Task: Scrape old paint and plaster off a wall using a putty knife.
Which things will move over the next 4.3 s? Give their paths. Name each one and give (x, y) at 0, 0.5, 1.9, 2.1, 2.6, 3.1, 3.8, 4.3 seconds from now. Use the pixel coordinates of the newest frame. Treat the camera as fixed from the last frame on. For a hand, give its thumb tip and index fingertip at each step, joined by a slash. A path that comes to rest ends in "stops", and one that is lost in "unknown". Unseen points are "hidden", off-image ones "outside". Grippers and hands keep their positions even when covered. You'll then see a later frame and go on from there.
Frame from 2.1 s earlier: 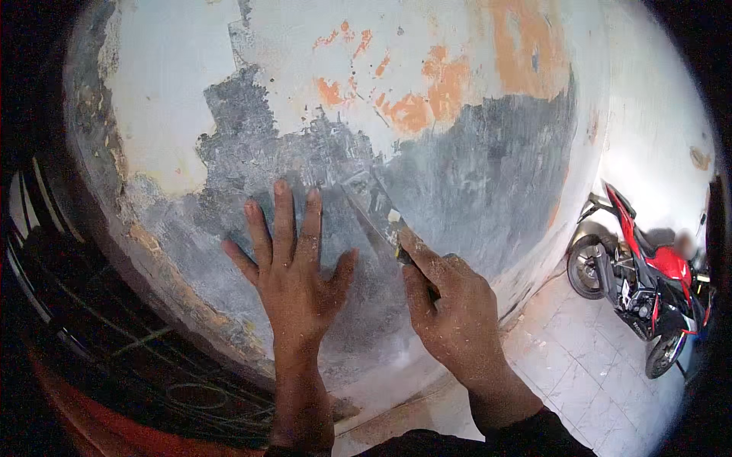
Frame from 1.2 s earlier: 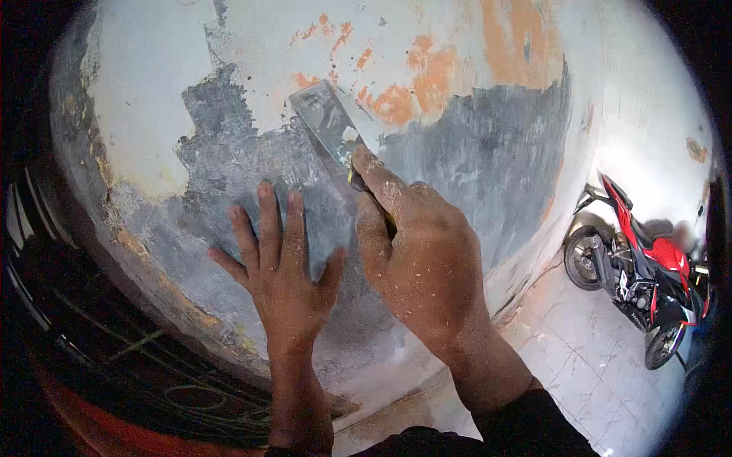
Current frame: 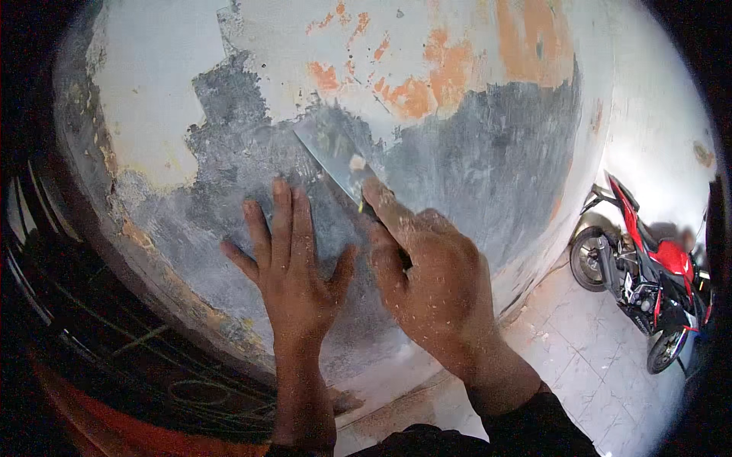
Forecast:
putty knife with black and yellow handle: (358, 183) (362, 194) (369, 209) (368, 223) (367, 188) (383, 206) (391, 220) (376, 177)
right hand: (384, 239)/(376, 187) (389, 248)/(383, 200) (434, 237)/(380, 210) (419, 157)/(391, 119) (383, 141)/(353, 88) (399, 133)/(362, 81) (390, 149)/(369, 74) (391, 156)/(365, 77)

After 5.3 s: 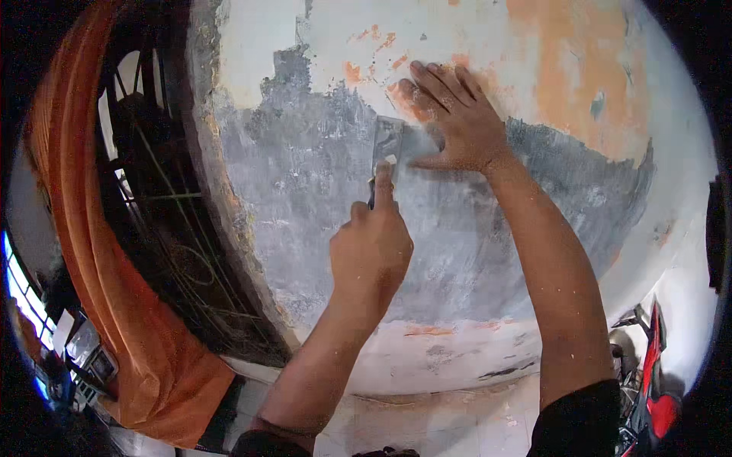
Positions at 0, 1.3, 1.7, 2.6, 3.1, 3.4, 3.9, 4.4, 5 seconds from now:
putty knife with black and yellow handle: (384, 167) (384, 176) (384, 174) (386, 181) (388, 167) (384, 155) (381, 186) (380, 161) (383, 176)
left hand: (390, 213)/(377, 170) (393, 226)/(378, 184) (387, 225)/(375, 184) (395, 230)/(380, 190) (395, 216)/(380, 176) (393, 204)/(375, 162) (388, 228)/(373, 181) (389, 209)/(371, 168) (387, 228)/(373, 177)

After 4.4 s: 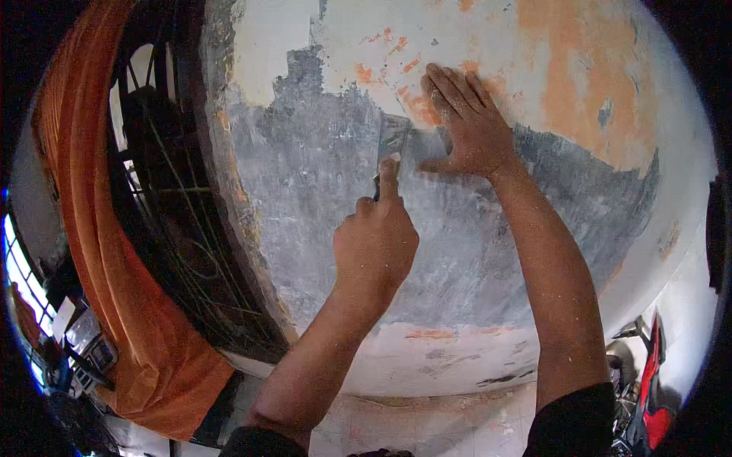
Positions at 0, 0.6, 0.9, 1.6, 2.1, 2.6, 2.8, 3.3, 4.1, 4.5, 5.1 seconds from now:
putty knife with black and yellow handle: (389, 162) (392, 177) (396, 185) (400, 190) (399, 167) (394, 195) (398, 169) (397, 195) (401, 170) (401, 164) (396, 174)
left hand: (396, 210)/(379, 168) (393, 228)/(382, 177) (404, 225)/(389, 187) (400, 239)/(391, 193) (400, 219)/(389, 168) (398, 238)/(386, 200) (402, 220)/(386, 169) (403, 238)/(391, 193) (400, 233)/(390, 177) (399, 223)/(390, 167) (404, 223)/(393, 181)

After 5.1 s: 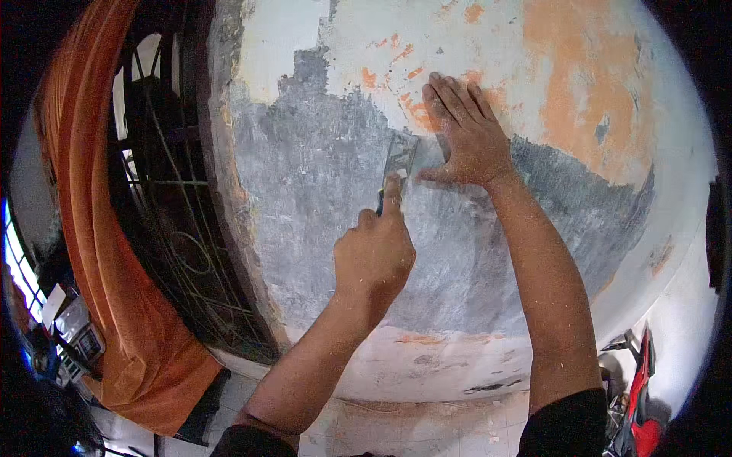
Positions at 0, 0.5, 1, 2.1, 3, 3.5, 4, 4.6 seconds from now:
putty knife with black and yellow handle: (393, 177) (386, 161) (377, 185) (397, 173) (404, 183) (403, 188) (409, 174) (412, 166)
left hand: (399, 226)/(390, 183) (391, 207)/(377, 163) (385, 225)/(369, 187) (394, 184)/(399, 170) (348, 153)/(376, 122) stops

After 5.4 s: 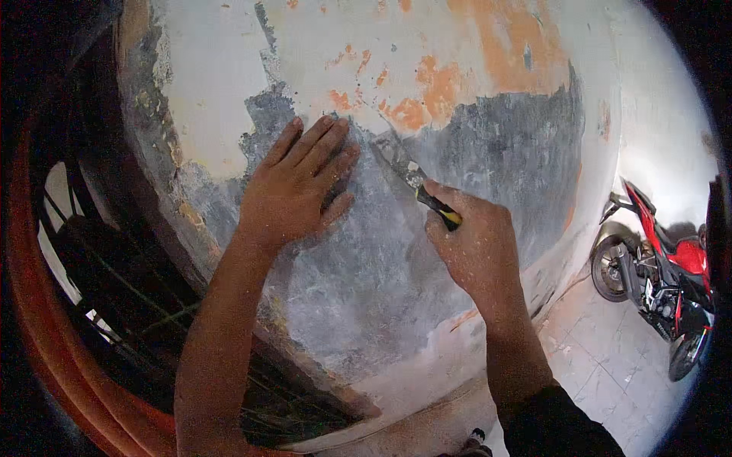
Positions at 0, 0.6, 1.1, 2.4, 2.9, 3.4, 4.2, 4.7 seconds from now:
right hand: (436, 221)/(435, 192) (434, 223)/(435, 190) (439, 214)/(436, 179) (433, 219)/(433, 187) (435, 222)/(435, 187) (429, 209)/(428, 175) (430, 213)/(427, 178) (444, 228)/(439, 193)

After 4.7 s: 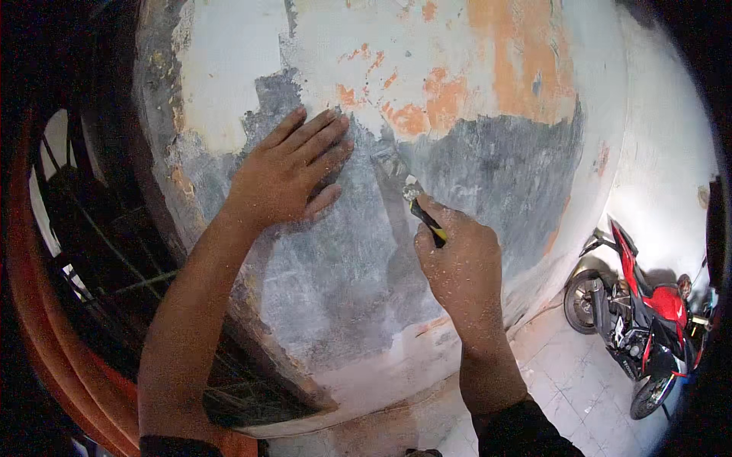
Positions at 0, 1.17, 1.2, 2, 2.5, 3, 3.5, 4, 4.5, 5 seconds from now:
putty knife with black and yellow handle: (411, 194) (402, 181) (404, 183) (396, 171) (395, 189) (400, 190) (389, 176) (393, 201) (389, 167) (381, 170)
right hand: (425, 232)/(426, 199) (419, 219)/(416, 190) (421, 220)/(417, 191) (411, 211)/(409, 183) (407, 230)/(404, 205) (410, 223)/(408, 194) (405, 219)/(406, 186) (399, 231)/(397, 202) (398, 204)/(395, 177) (391, 212)/(389, 185)

